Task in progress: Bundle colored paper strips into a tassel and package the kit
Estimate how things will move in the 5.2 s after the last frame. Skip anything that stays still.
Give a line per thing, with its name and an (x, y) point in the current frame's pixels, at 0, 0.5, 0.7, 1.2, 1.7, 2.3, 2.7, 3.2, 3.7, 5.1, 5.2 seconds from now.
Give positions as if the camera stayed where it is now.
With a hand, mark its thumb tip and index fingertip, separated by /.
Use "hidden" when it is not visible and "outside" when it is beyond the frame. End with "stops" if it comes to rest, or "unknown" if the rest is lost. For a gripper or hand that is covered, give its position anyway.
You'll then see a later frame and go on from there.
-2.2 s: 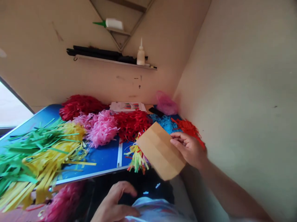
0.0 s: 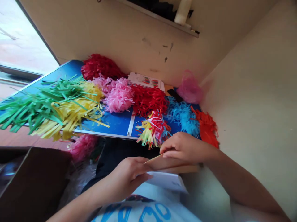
brown paper envelope: (169, 165) (167, 165) (166, 169) (154, 165) (175, 160) (169, 135) (161, 124) (162, 124) stops
white packet with printed garland picture: (166, 182) (168, 188) (168, 189) (167, 190) (165, 183) (162, 166) (163, 148) stops
left hand: (155, 175)/(157, 181) (154, 177)/(149, 189) (157, 178)/(148, 191) (154, 177)/(142, 189) (151, 169)/(136, 177) (147, 156)/(144, 166) (143, 150)/(140, 161) (145, 152)/(142, 162) (145, 152)/(144, 162) (144, 153)/(143, 165) (144, 154)/(144, 165)
right hand: (164, 155)/(160, 158) (161, 153)/(156, 154) (153, 161)/(152, 161) (153, 161)/(151, 163) (161, 140)/(160, 141) (162, 148)/(170, 123) (154, 155)/(154, 157) (153, 154)/(152, 156) (153, 151)/(152, 154) (152, 155)/(152, 157) (152, 154)/(152, 156)

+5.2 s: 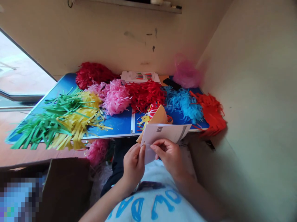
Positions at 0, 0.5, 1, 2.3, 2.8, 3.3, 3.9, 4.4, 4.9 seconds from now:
brown paper envelope: (158, 117) (158, 117) (159, 118) (170, 170) (166, 191) (167, 193) (163, 171) (146, 133) (134, 95)
white packet with printed garland picture: (161, 137) (160, 136) (160, 138) (160, 207) (166, 150) (165, 149) (154, 196) (143, 169) (102, 159)
left hand: (145, 146)/(147, 156) (145, 146)/(147, 156) (145, 147)/(148, 157) (126, 200)/(141, 178) (118, 198)/(135, 183) (120, 195)/(135, 183) (128, 190)/(134, 183) (112, 170)/(113, 167) unknown
right hand: (152, 145)/(153, 147) (151, 144)/(152, 147) (152, 144)/(152, 147) (213, 138)/(197, 129) (200, 166)/(174, 146) (203, 189)/(186, 168) (181, 162)/(170, 161) (159, 122)/(159, 124) (151, 118)/(148, 121)

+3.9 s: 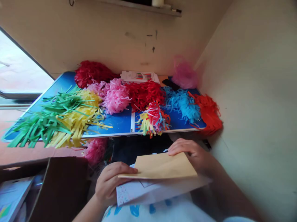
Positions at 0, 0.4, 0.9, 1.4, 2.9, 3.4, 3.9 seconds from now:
brown paper envelope: (162, 166) (147, 131) (135, 95) stops
white packet with printed garland picture: (155, 189) (144, 166) (104, 155) (118, 118) (119, 117) (118, 112) (119, 113)
multicolored paper tassel bundle: (153, 120) (153, 120) (153, 120) (153, 120) hidden hidden (141, 137)
left hand: (131, 184)/(136, 178) (113, 166)/(114, 164) unknown
right hand: (180, 157)/(170, 157) (159, 120)/(158, 122) (152, 116)/(148, 119) (138, 125)/(136, 114) unknown

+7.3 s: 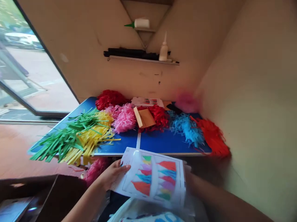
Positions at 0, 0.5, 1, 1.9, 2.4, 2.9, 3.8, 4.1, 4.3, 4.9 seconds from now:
white packet with printed garland picture: (152, 177) (161, 149) (154, 165) (149, 161) (150, 157) (151, 160) (152, 162) (152, 162) (152, 162) (151, 169)
left hand: (131, 166)/(134, 161) (140, 168)/(140, 157) (149, 159)/(145, 157) (138, 152)/(135, 144) (137, 146)/(139, 144) (138, 149)/(141, 145) (140, 150)/(140, 147) (140, 151)/(141, 149) (141, 151)/(142, 149) (152, 157)/(150, 154)

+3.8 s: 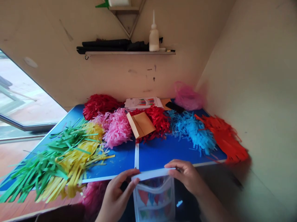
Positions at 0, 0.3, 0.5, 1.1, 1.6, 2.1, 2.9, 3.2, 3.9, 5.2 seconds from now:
white packet with printed garland picture: (155, 197) (155, 199) (154, 202) (154, 212) (162, 207) (172, 211) (176, 215) (174, 214) (176, 215) (175, 219)
left hand: (136, 180)/(137, 172) (136, 182)/(137, 176) (137, 184)/(139, 178) (154, 190)/(150, 182) (156, 178)/(155, 167) (162, 183)/(160, 170) (171, 187)/(175, 180) (175, 187)/(176, 184) (174, 189)/(176, 186) (170, 208)/(174, 202)
right hand: (167, 170)/(164, 168) (167, 171)/(163, 171) (160, 180)/(155, 177) (155, 185)/(151, 186) (167, 188)/(168, 161) (170, 191)/(166, 175) (175, 198)/(168, 171) (175, 199)/(170, 174) (173, 197)/(170, 174) (170, 208)/(173, 186)

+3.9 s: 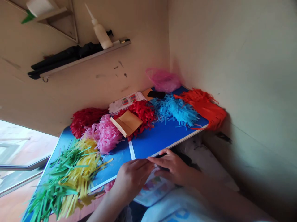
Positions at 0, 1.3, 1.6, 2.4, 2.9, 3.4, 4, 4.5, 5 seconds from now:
brown paper envelope: (127, 123) (127, 123) (127, 123) (127, 123) (127, 123) (127, 123) (127, 123) (132, 115) (134, 133)
white packet with printed garland picture: (152, 187) (152, 190) (152, 191) (154, 190) (153, 187) (147, 186) (142, 177) (130, 166) (133, 170)
left hand: (151, 168)/(156, 165) (148, 183)/(154, 177) (150, 184)/(154, 178) (150, 185)/(155, 180) (146, 191)/(150, 181) (136, 189)/(139, 181) (133, 160)/(137, 157) (126, 157)/(121, 148) (116, 145)/(116, 143)
right hand: (155, 174)/(148, 158) (155, 182)/(147, 166) (154, 184)/(146, 169) (155, 183)/(148, 168) (157, 180)/(150, 174) (157, 170)/(155, 171) (141, 142)/(140, 140) (127, 114)/(126, 118) (142, 121)/(139, 113)

